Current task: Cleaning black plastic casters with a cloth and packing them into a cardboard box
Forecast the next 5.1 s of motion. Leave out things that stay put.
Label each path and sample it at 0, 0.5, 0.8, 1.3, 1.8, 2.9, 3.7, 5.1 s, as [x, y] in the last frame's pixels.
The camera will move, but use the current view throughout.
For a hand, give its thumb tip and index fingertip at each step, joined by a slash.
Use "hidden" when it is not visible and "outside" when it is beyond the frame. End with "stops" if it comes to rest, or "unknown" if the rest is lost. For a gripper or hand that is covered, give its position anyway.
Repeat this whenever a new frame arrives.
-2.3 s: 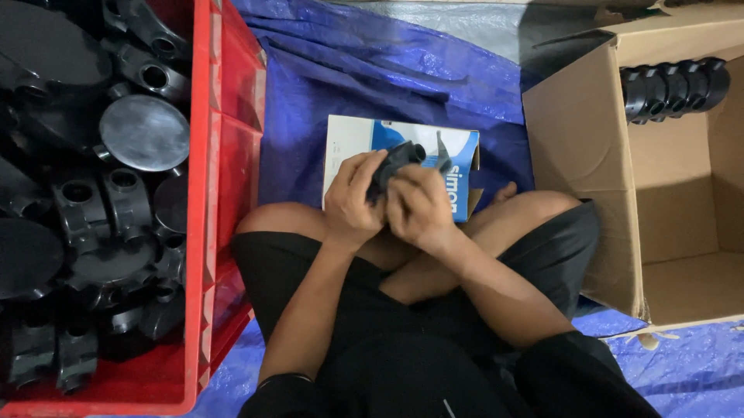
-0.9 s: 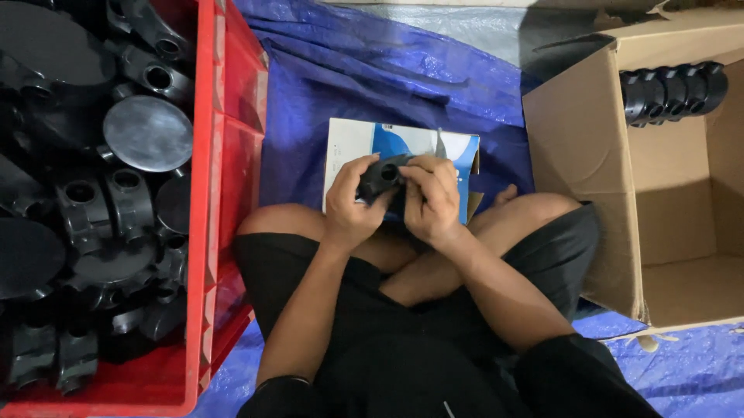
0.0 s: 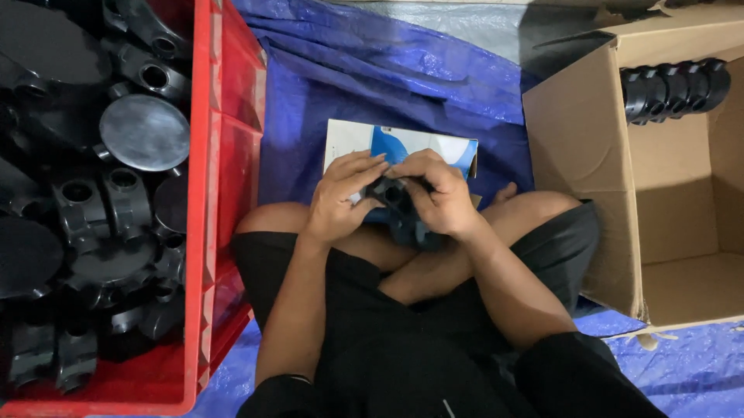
black plastic caster: [389, 193] [382, 185] [386, 175] [383, 171] [381, 167] [381, 172] [385, 179] [393, 174]
dark teal cloth: [416, 221] [412, 216] [405, 205] [411, 182] [413, 178] [412, 174] [407, 212] [423, 185]
left hand: [387, 198]/[386, 166] [371, 187]/[376, 158] [374, 176]/[377, 157] [373, 175]/[371, 157] [373, 173]/[368, 158] [381, 175]/[367, 151] [386, 186]/[376, 161] [397, 189]/[381, 154]
right hand: [401, 177]/[393, 169] [405, 172]/[393, 167] [387, 193]/[370, 187] [391, 197]/[368, 180] [394, 195]/[367, 173] [402, 191]/[381, 181] [427, 166]/[404, 159] [418, 178]/[414, 153]

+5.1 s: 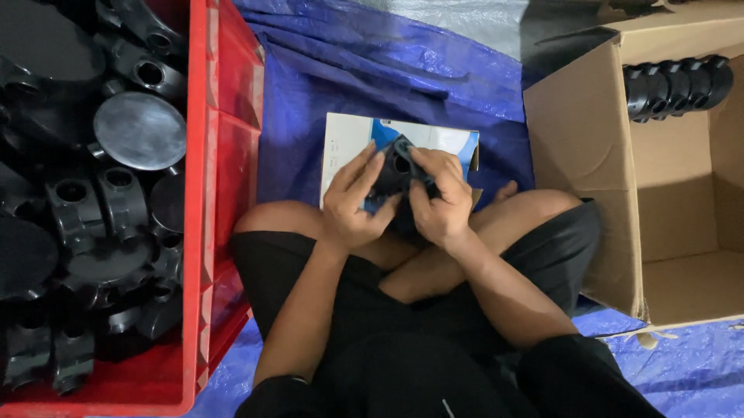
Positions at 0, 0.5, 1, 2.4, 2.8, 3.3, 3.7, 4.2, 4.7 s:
dark teal cloth: [423, 183] [415, 178] [429, 169] [437, 151] [440, 157] stops
left hand: [397, 187]/[381, 152] [407, 203]/[391, 143] [401, 185]/[395, 139] [394, 187]/[384, 144] [398, 186]/[394, 152] [391, 183]/[383, 154] [400, 184]/[390, 149] [391, 182]/[388, 144] [387, 179]/[387, 146]
right hand: [418, 177]/[414, 152] [429, 180]/[414, 156] [391, 182]/[416, 153] [422, 179]/[407, 146] [420, 183]/[411, 141] [416, 191]/[403, 145] [423, 181]/[415, 135] [421, 186]/[403, 143] [414, 190]/[391, 149]

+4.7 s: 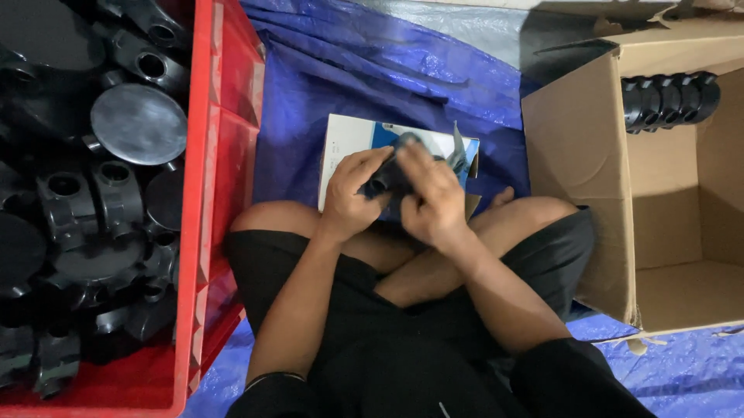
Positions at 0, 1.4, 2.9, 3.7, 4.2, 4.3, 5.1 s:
dark teal cloth: [439, 163] [443, 161] [436, 172] [432, 169] [442, 167] [445, 171] [457, 173]
left hand: [388, 181]/[390, 148] [395, 186]/[379, 155] [397, 190]/[392, 159] [395, 174]/[386, 154] [394, 183]/[383, 152] [387, 186]/[380, 150] [385, 189]/[374, 140]
right hand: [415, 192]/[395, 151] [420, 187]/[404, 150] [385, 195]/[407, 158] [401, 189]/[406, 164] [394, 186]/[396, 155] [391, 191]/[384, 163] [374, 206]/[395, 149]

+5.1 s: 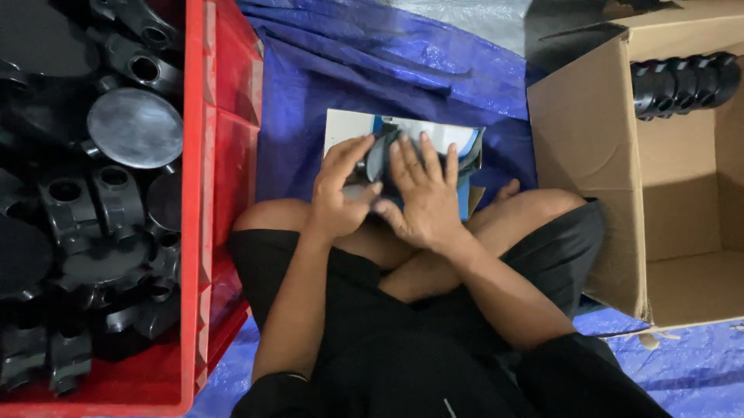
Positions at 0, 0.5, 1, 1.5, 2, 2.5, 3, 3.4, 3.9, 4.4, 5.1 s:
left hand: [384, 187]/[370, 137] [392, 212]/[377, 143] [383, 179]/[368, 139] [394, 193]/[373, 136] [392, 195]/[371, 139] [379, 194]/[369, 140] [377, 192]/[370, 142] [392, 204]/[374, 144] [396, 194]/[372, 134] [391, 194]/[375, 136] [386, 222]/[367, 140]
right hand: [373, 205]/[393, 146] [365, 209]/[390, 141] [357, 245]/[364, 175] [378, 218]/[406, 153] [360, 212]/[398, 141] [348, 228]/[372, 149] [353, 239]/[370, 158] [360, 218]/[387, 145] [354, 233]/[370, 162] [365, 236]/[382, 166] [359, 220]/[381, 147]

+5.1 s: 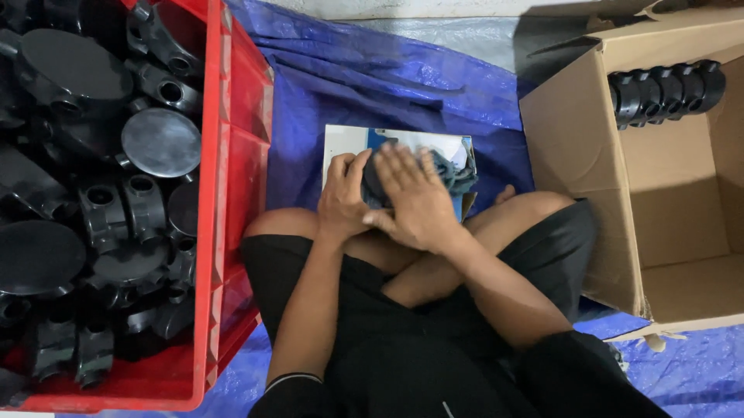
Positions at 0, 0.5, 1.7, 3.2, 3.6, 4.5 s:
black plastic caster: [388, 175] [388, 172] [387, 169] [389, 168] [382, 163] [380, 160]
dark teal cloth: [449, 175] [449, 175] [449, 175] [449, 175] [433, 184] [409, 186]
left hand: [382, 222]/[365, 150] [386, 191]/[364, 149] [375, 219]/[367, 146] [395, 204]/[369, 147] [396, 200]/[358, 143] [387, 201]/[356, 140]
right hand: [358, 221]/[377, 155] [354, 238]/[363, 174] [359, 210]/[385, 152] [370, 226]/[370, 166] [431, 217]/[397, 162] [416, 198]/[407, 158]

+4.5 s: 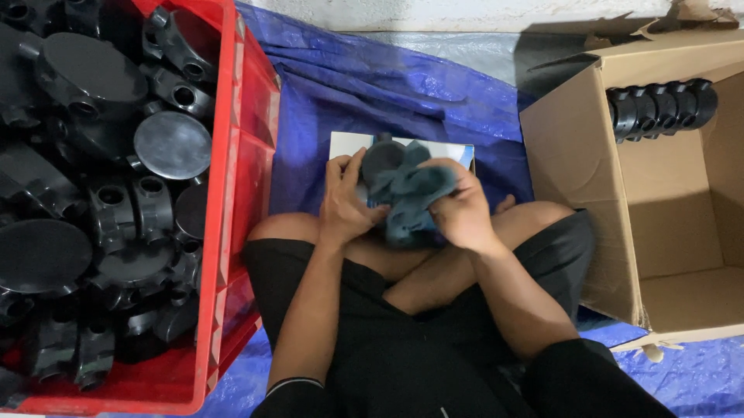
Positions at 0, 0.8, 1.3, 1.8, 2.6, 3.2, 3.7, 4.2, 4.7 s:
black plastic caster: [385, 168] [389, 174] [386, 183] [389, 182] [391, 180] [391, 180] [386, 170] [387, 183] [385, 184]
dark teal cloth: [414, 194] [415, 182] [408, 180] [410, 177] [417, 177] [420, 180] [418, 194] [413, 194] [408, 191]
left hand: [391, 209]/[362, 148] [385, 201]/[369, 153] [391, 211]/[377, 157] [393, 213]/[376, 159] [394, 215]/[376, 157] [394, 213]/[378, 158] [400, 206]/[357, 152] [378, 201]/[378, 166] [397, 201]/[375, 152]
right hand: [421, 205]/[413, 167] [406, 207]/[374, 180] [380, 198]/[371, 187] [388, 200]/[381, 193] [392, 190]/[385, 183] [399, 206]/[396, 198] [423, 171]/[422, 158] [415, 175]/[416, 160] [404, 171]/[404, 155]

